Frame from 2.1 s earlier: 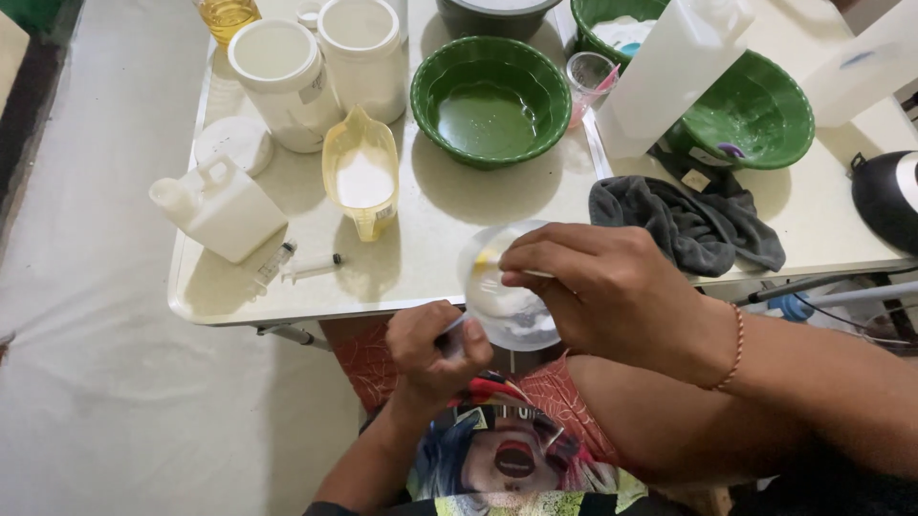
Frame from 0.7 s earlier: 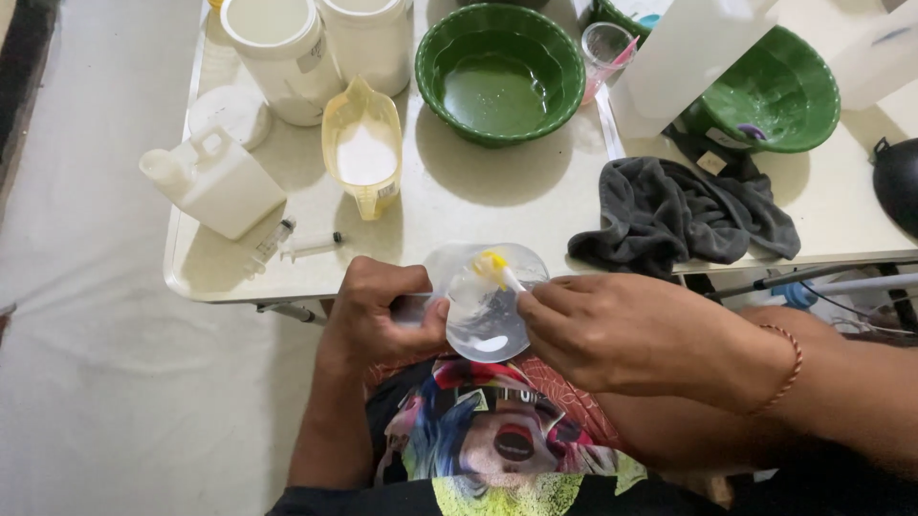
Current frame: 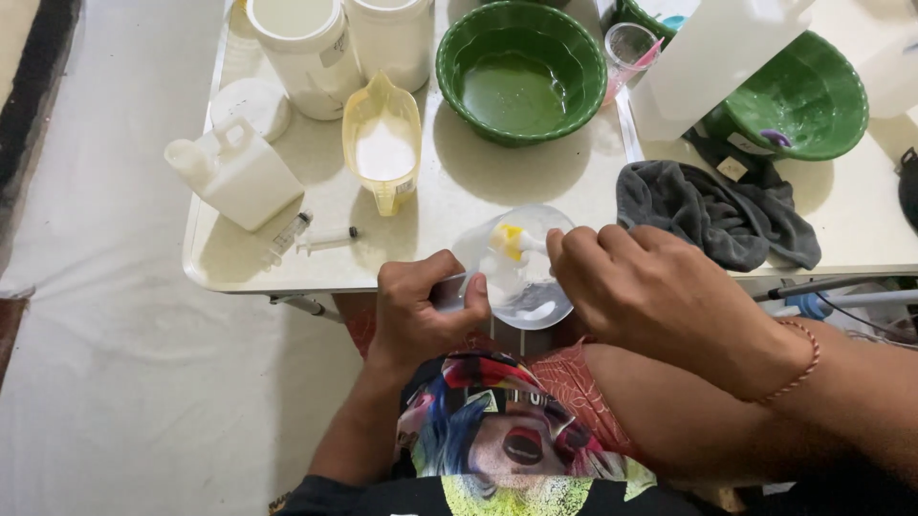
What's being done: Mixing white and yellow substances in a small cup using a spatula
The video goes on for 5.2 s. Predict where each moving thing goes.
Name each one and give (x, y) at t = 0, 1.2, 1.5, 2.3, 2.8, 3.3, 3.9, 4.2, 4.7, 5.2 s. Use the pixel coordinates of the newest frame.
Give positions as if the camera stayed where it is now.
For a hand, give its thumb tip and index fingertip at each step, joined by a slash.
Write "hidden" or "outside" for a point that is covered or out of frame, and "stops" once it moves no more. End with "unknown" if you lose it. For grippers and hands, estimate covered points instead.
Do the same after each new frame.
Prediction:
clear plastic measuring jug: (516, 268) (525, 274) (522, 264) (531, 278) (528, 273) (520, 267) (510, 247) (510, 235) (507, 233) (499, 237)
yellow spatula with white handle: (542, 248) (554, 264) (551, 259) (556, 272) (550, 284) (532, 282) (524, 272) (525, 270) (533, 254) (569, 243)
left hand: (479, 280)/(456, 296) (505, 308)/(479, 322) (499, 306)/(474, 320) (508, 323)/(475, 341) (507, 316)/(475, 333) (507, 327)/(479, 326) (522, 317)/(490, 321) (532, 319)/(495, 318) (519, 312)/(483, 311) (467, 289)/(447, 301)
right hand: (584, 255)/(564, 239) (612, 307)/(575, 270) (620, 286)/(572, 264) (593, 285)/(574, 272) (590, 294)/(567, 302) (545, 277)/(523, 282) (541, 264)/(515, 265) (546, 269)/(525, 279) (556, 249)/(535, 261) (593, 258)/(584, 250)

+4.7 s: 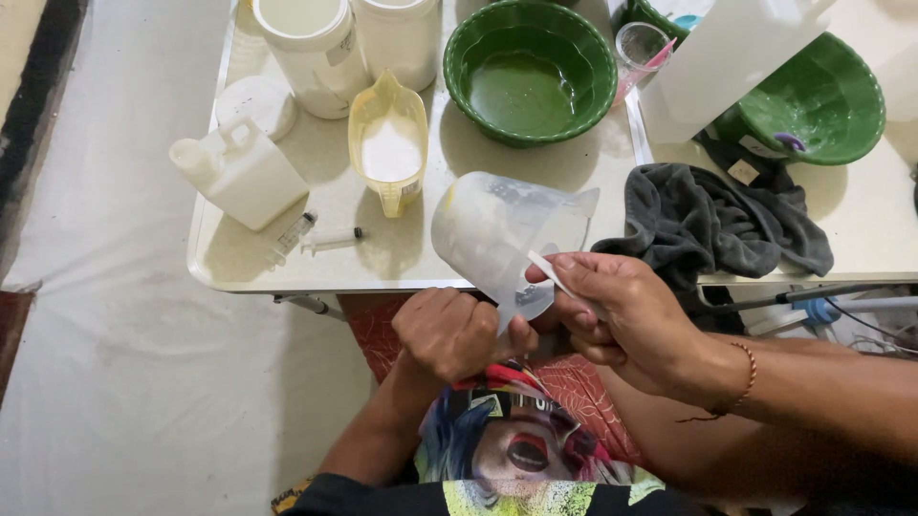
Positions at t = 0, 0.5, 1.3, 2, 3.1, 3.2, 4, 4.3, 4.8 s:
clear plastic measuring jug: (511, 241) (502, 244) (542, 259) (552, 288) (545, 287) (546, 287) (557, 296) (549, 289) (562, 296)
yellow spatula with white handle: (536, 261) (573, 251) (590, 261) (557, 294) (583, 286) (570, 293) (570, 312) (567, 284) (570, 296)
left hand: (521, 321)/(485, 319) (468, 297)/(448, 307) (477, 275)/(461, 295) (499, 303)/(480, 317) (489, 313)/(473, 324) (498, 315)/(480, 324) (504, 316)/(486, 329) (495, 306)/(481, 320) (515, 316)/(504, 324)
right hand: (560, 256)/(539, 267) (597, 267)/(588, 258) (605, 287)/(640, 261) (554, 325)/(557, 300) (597, 293)/(597, 281) (579, 290)/(581, 287) (576, 312)/(571, 307) (575, 299)/(571, 293) (560, 302)/(555, 298)

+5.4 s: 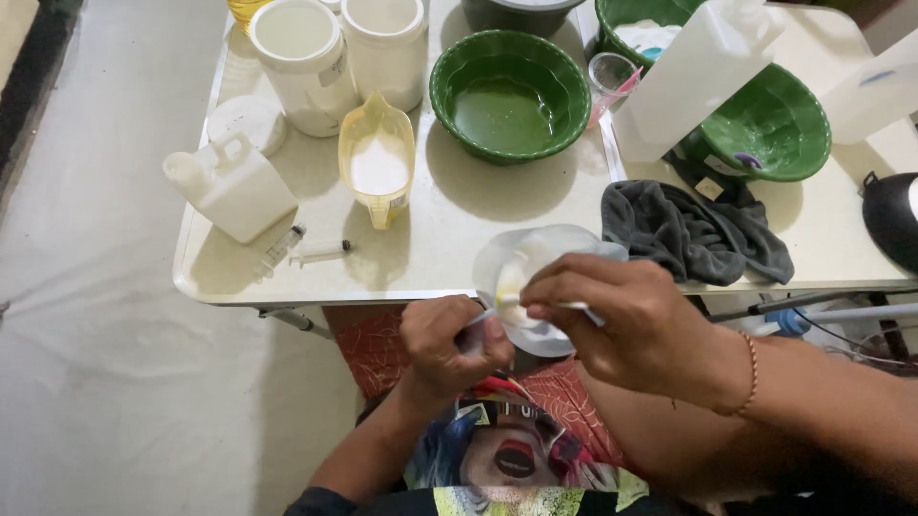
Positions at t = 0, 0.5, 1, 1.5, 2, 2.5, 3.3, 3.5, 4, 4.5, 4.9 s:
clear plastic measuring jug: (538, 288) (520, 278) (529, 291) (533, 292) (527, 281) (523, 280) (516, 276) (525, 287) (534, 287) (519, 276) (526, 280)
yellow spatula with white handle: (539, 302) (557, 292) (553, 262) (545, 281) (534, 292) (553, 256) (542, 304) (545, 263) (535, 293) (557, 278) (540, 285)
left hand: (483, 312)/(476, 321) (467, 309)/(458, 321) (477, 321)/(466, 335) (482, 321)/(471, 336) (471, 313)/(462, 326) (466, 312)/(457, 322) (462, 308)/(453, 321) (474, 315)/(462, 328) (480, 316)/(470, 330) (464, 309)/(457, 324) (472, 315)/(462, 329)
right hand: (542, 305)/(536, 304) (560, 295)/(554, 296) (560, 289)/(550, 290) (549, 297)/(544, 295) (546, 297)/(536, 294) (559, 287)/(559, 273) (565, 307)/(554, 298) (555, 282)/(548, 271) (546, 300)/(536, 288) (562, 289)/(559, 280) (550, 298)/(547, 285)

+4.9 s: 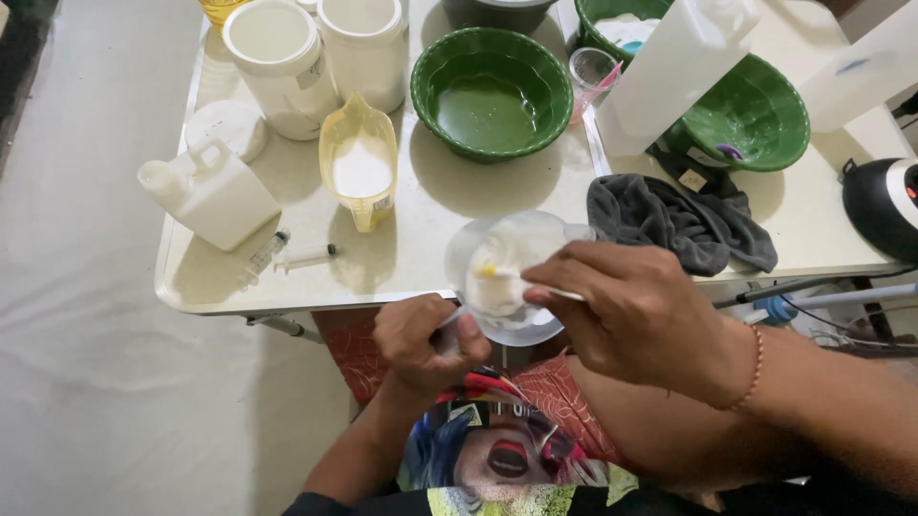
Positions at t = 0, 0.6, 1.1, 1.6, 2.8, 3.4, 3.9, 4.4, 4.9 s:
clear plastic measuring jug: (511, 277) (514, 288) (501, 285) (490, 269) (497, 262) (506, 270) (517, 280) stops
yellow spatula with white handle: (522, 281) (546, 260) (543, 276) (534, 294) (514, 275) (505, 287) (501, 279) (528, 252) (542, 281)
left hand: (457, 314)/(448, 328) (482, 322)/(463, 337) (478, 324)/(456, 342) (476, 324)/(453, 334) (504, 340)/(475, 337) (483, 330)/(460, 328) (471, 326)/(451, 333) (491, 330)/(468, 336) (491, 326)/(468, 332)
right hand: (532, 294)/(529, 280) (533, 277)/(537, 269) (550, 271)/(549, 268) (552, 277)/(536, 289) (536, 270)/(515, 282) (540, 318)/(544, 307) (553, 317)/(540, 289) (554, 268)/(567, 276) (590, 298)/(583, 308)

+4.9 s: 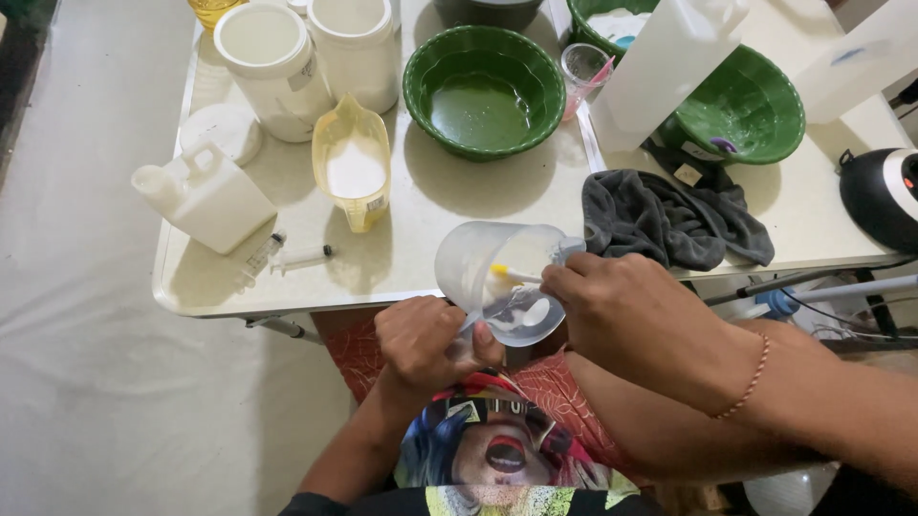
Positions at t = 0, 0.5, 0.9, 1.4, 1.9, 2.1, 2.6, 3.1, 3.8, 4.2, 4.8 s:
clear plastic measuring jug: (503, 281) (506, 266) (507, 279) (509, 272) (503, 272) (526, 284) (526, 298) (514, 283) (527, 296) (512, 289) (522, 300)
yellow spatula with white handle: (535, 280) (541, 264) (533, 303) (541, 301) (534, 281) (519, 299) (534, 276) (528, 306) (529, 306) (539, 273) (540, 284)
left hand: (484, 325)/(461, 331) (441, 293)/(429, 310) (453, 313)/(440, 325) (459, 308)/(442, 317) (442, 299)/(432, 311) (467, 308)/(455, 322) (473, 320)/(460, 333) (456, 315)/(446, 328) (472, 325)/(460, 338) (460, 323)/(450, 334) (472, 330)/(460, 341)
right hand: (583, 296)/(575, 305) (599, 283)/(585, 271) (538, 334)/(550, 309) (538, 326)/(544, 298) (518, 294)/(541, 287) (503, 314)/(511, 303) (517, 295)/(523, 289) (527, 311)/(527, 313) (514, 313)/(513, 306) (534, 297)/(525, 297) (527, 305)/(523, 295)

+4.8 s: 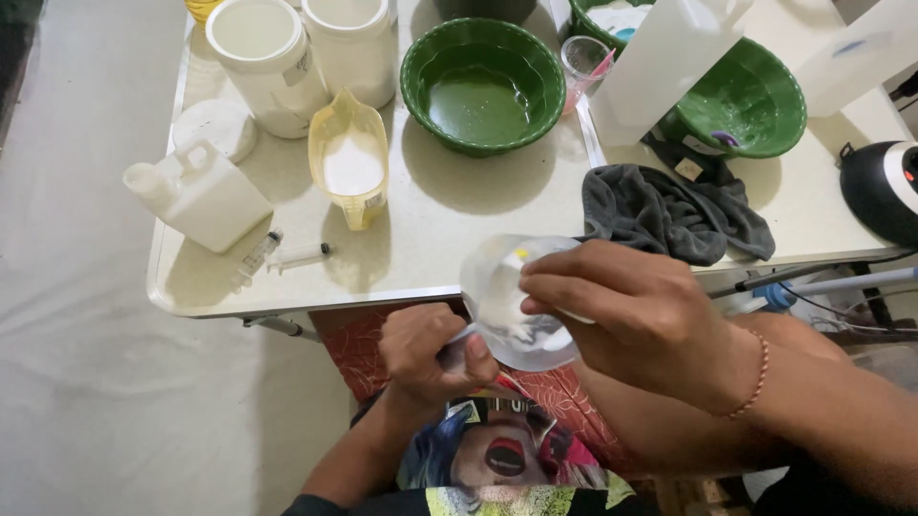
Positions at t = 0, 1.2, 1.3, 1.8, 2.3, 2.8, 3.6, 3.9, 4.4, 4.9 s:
clear plastic measuring jug: (524, 300) (523, 297) (513, 290) (526, 297) (508, 284) (525, 297) (506, 282) (509, 287) (523, 297) (504, 283)
yellow spatula with white handle: (542, 284) (530, 296) (554, 266) (536, 306) (544, 292) (540, 297) (527, 313) (544, 289) (541, 298) (538, 280)
left hand: (473, 331)/(460, 341) (476, 328)/(461, 340) (467, 327)/(453, 340) (479, 329)/(462, 344) (457, 320)/(445, 332) (479, 331)/(464, 343) (448, 324)/(438, 335) (463, 332)/(445, 346) (475, 333)/(462, 347) (458, 325)/(443, 341)
right hand: (529, 306)/(525, 295) (529, 314)/(527, 302) (539, 293)/(542, 278) (524, 313)/(528, 308) (538, 303)/(537, 298) (526, 309)/(522, 302) (549, 336)/(526, 323) (541, 318)/(539, 309) (525, 307)/(523, 298) (533, 302)/(528, 297)

